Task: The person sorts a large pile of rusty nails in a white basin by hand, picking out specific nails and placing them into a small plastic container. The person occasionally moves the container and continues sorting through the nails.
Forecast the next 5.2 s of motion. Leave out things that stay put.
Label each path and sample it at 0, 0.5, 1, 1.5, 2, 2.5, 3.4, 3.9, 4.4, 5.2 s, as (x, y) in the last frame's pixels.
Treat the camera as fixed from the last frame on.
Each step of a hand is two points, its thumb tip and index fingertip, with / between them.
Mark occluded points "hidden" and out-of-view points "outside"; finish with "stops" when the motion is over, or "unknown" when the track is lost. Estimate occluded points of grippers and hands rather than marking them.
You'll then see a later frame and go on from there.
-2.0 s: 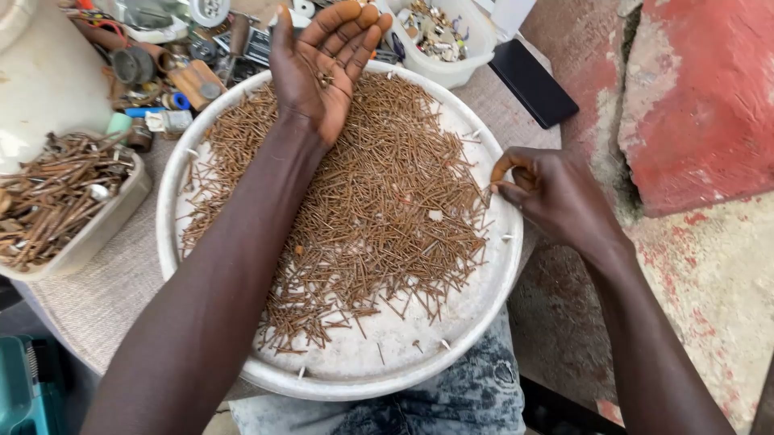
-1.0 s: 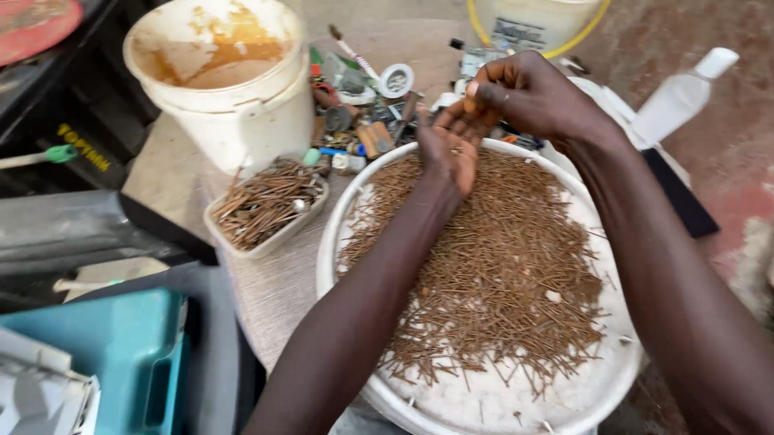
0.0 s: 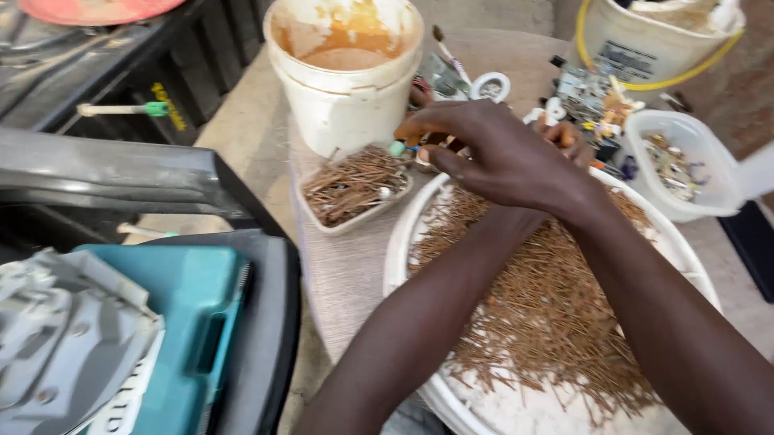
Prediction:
handful of small screws: (545, 156) (545, 152) (542, 148) (541, 146) (553, 146) (556, 141) (559, 145) (560, 148) stops
left hand: (538, 115)/(571, 143) (534, 97)/(557, 127) (513, 98)/(573, 98) (514, 93)/(578, 92) (524, 91)/(592, 85) (528, 87)/(595, 82) (530, 89)/(603, 89) (534, 92)/(608, 93) (537, 93)/(612, 98) (538, 92)/(613, 99)
right hand: (430, 147)/(401, 137) (598, 319)/(555, 276) (629, 327)/(580, 302) (629, 266)/(565, 230) (646, 276)/(617, 269) (657, 324)/(606, 303) (622, 302)/(614, 292) (603, 299)/(595, 274) (600, 277)/(604, 274) (637, 229)/(631, 221)

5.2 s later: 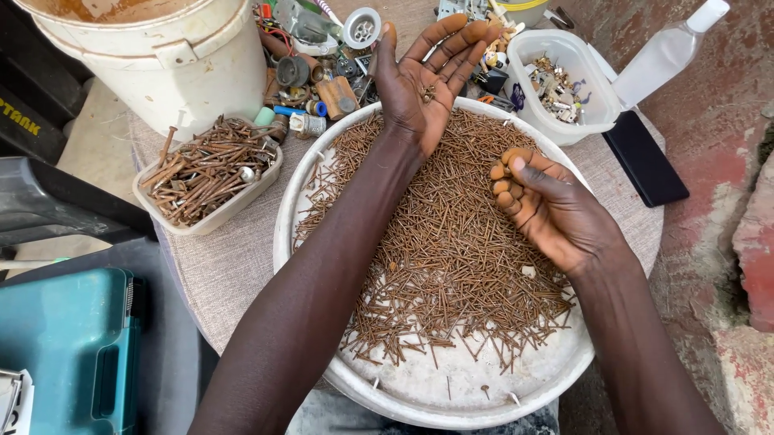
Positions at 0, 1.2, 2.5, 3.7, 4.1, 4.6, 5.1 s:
small rectangular plastic container: (208, 179) (208, 179) (208, 179) (229, 176) (212, 208) (285, 212) (409, 100)
bunch of large rusty nails: (206, 170) (206, 170) (206, 170) (219, 174) (199, 215) (278, 258) (420, 114)
left hand: (385, 28)/(462, 26) (392, 19)/(468, 13) outside (234, 228)/(171, 154) (218, 268)/(143, 185) (272, 345)/(212, 190) (389, 181)/(401, 17)
right hand: (511, 167)/(505, 160) outside (757, 10)/outside (582, 78)/(571, 43) (554, 142)/(534, 87) (388, 119)/(310, 175) (487, 40)/(424, 86)

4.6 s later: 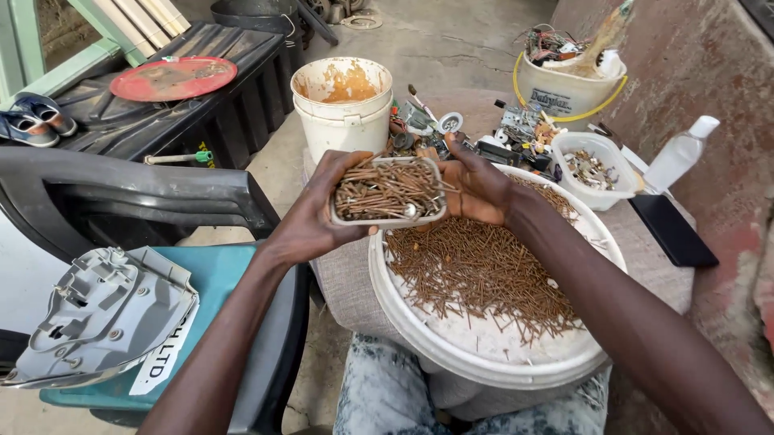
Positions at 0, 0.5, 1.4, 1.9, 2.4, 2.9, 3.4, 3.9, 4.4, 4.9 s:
small rectangular plastic container: (387, 192) (468, 147) (463, 77) (462, 86) (456, 82) (460, 93) (457, 102) (464, 89) (468, 64) (485, 30)
bunch of large rusty nails: (387, 190) (468, 142) (464, 71) (463, 82) (461, 97) stops
left hand: (374, 232)/(371, 148) (447, 174)/(464, 98) (435, 40)/(432, 59) (433, 45)/(437, 71) (440, 66)/(436, 79) (444, 70)/(446, 82) (454, 71)/(452, 87) (448, 57)/(442, 82) (430, 53)/(442, 78) (479, 91)/(462, 94)
right hand: (450, 136)/(405, 173) (511, 114)/(477, 141) (481, 57)/(467, 74) (473, 70)/(472, 76) (460, 74)/(465, 79) (458, 95)/(459, 76) (466, 116)/(454, 85) (455, 99)/(464, 76) (467, 66)/(471, 56) (487, 38)/(487, 14)

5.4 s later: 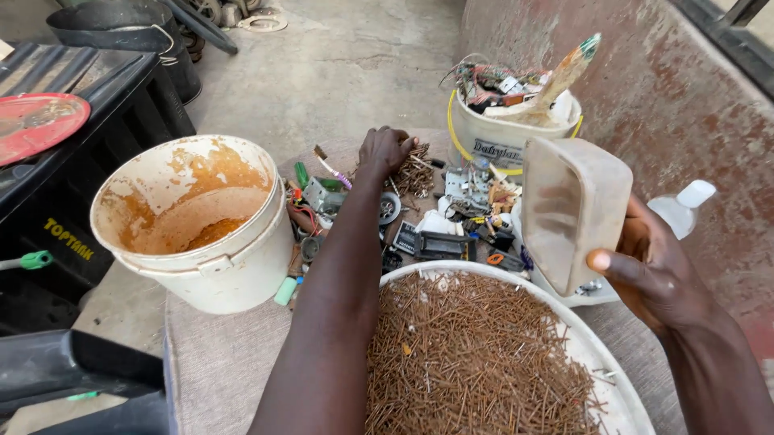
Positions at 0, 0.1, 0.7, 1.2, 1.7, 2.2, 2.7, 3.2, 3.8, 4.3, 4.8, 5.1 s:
small rectangular plastic container: (573, 214) (560, 219) (570, 221) (598, 215) (499, 226) (246, 362) (224, 369) stops
left hand: (415, 137)/(409, 140) (418, 139)/(407, 142) (407, 133)/(405, 134) (406, 131)/(406, 114) (456, 211)/(462, 174) (121, 404)/outside (132, 394)/outside outside/(392, 419) outside/(390, 428) (386, 338)/(409, 324) (394, 269)/(413, 263) (412, 304)/(432, 302)
right hand: (597, 262)/(580, 177) (578, 264)/(567, 187) (594, 268)/(578, 202) (636, 274)/(610, 187) (566, 228)/(503, 227) (570, 377)/(507, 339) outside/(484, 391) outside (428, 399)/(403, 332) outside/(486, 434) (429, 336)/(421, 347) (457, 319)/(448, 319)

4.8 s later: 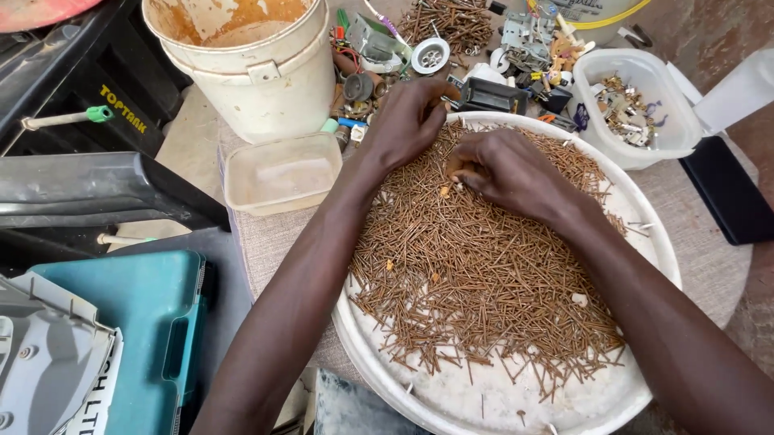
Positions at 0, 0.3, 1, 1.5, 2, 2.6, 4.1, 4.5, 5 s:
left hand: (438, 105)/(457, 102) (453, 137)/(472, 137) (440, 142)/(455, 141) (430, 124)/(463, 105) (448, 147)/(490, 135) (455, 147)/(472, 161) stops
right hand: (465, 173)/(456, 182) (495, 156)/(486, 156) (501, 163)/(491, 159) (518, 163)/(500, 154) (524, 157)/(506, 146) (503, 146)/(493, 144) (529, 181)/(520, 171) (525, 184)/(517, 170) (558, 159)/(541, 145)

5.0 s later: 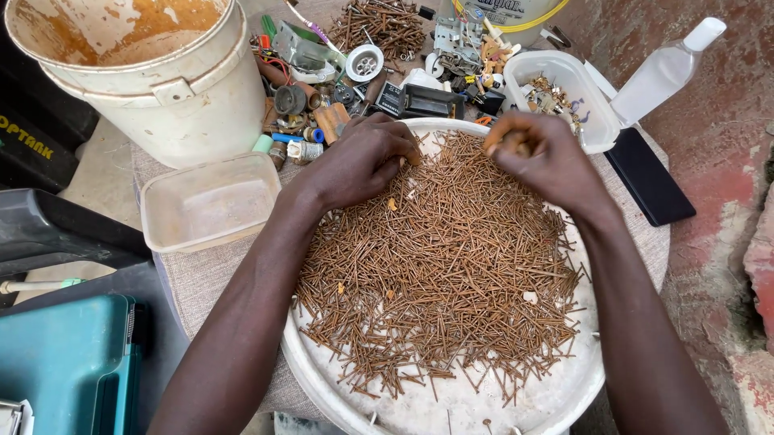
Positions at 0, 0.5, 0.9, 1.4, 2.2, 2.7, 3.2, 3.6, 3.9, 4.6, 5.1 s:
left hand: (400, 159)/(418, 170) (404, 162)/(418, 170) (446, 167)/(456, 168) (449, 165)/(455, 185) (469, 176)/(465, 179) (497, 167)/(499, 166) (501, 205)/(517, 191) (484, 227)/(530, 188) (460, 191)/(500, 165) (466, 186)/(497, 169) (467, 184)/(494, 170)
right hand: (499, 162)/(482, 149) (498, 165)/(477, 152) (513, 136)/(499, 128) (548, 93)/(555, 130) (542, 119)/(529, 128) (503, 172)/(499, 170) (595, 156)/(568, 157) (564, 275)/(555, 271) (549, 286)/(530, 267) (544, 280)/(532, 267) (604, 257)/(594, 265)

